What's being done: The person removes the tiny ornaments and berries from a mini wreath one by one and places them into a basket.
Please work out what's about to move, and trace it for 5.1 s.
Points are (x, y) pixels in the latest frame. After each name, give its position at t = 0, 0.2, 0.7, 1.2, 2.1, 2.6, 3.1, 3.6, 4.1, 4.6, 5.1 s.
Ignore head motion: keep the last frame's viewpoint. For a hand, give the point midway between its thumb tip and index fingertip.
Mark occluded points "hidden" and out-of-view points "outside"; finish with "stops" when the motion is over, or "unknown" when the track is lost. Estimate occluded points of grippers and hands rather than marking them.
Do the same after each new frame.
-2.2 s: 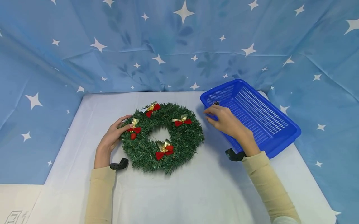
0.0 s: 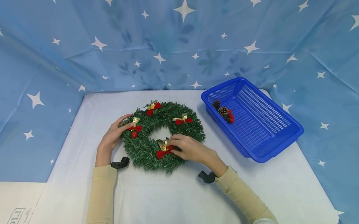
small red berry ornament: (170, 147) (170, 148) (175, 143) (183, 138) (200, 129) (207, 125) (213, 121) (221, 115) (226, 110) stops
right hand: (172, 150) (172, 149) (176, 146) (184, 140) (202, 132) (208, 127) (215, 124) (223, 117) (228, 112) stops

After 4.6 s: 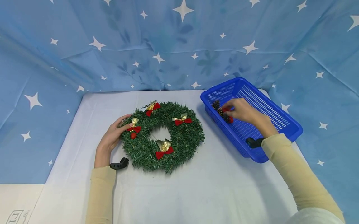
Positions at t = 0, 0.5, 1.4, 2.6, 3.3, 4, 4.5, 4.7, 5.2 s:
right hand: (227, 111) (228, 112) (228, 113) (216, 103) (200, 103) (182, 110) (174, 117) (169, 119) (158, 125)

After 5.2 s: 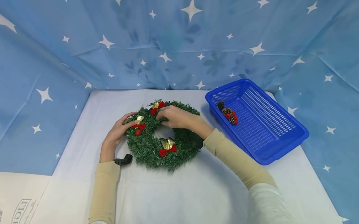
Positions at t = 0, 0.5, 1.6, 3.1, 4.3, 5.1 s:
small red berry ornament: (137, 133) (137, 133) (137, 133) (138, 132) (160, 124) (179, 116)
right hand: (162, 123) (153, 126) (135, 135) (138, 133) (161, 126) (180, 119)

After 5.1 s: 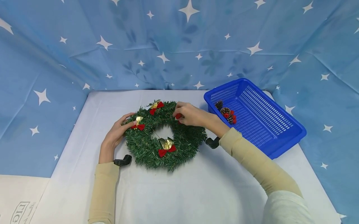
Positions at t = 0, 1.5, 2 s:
small red berry ornament: (178, 116) (221, 103) hidden
right hand: (178, 119) (221, 105) (223, 110)

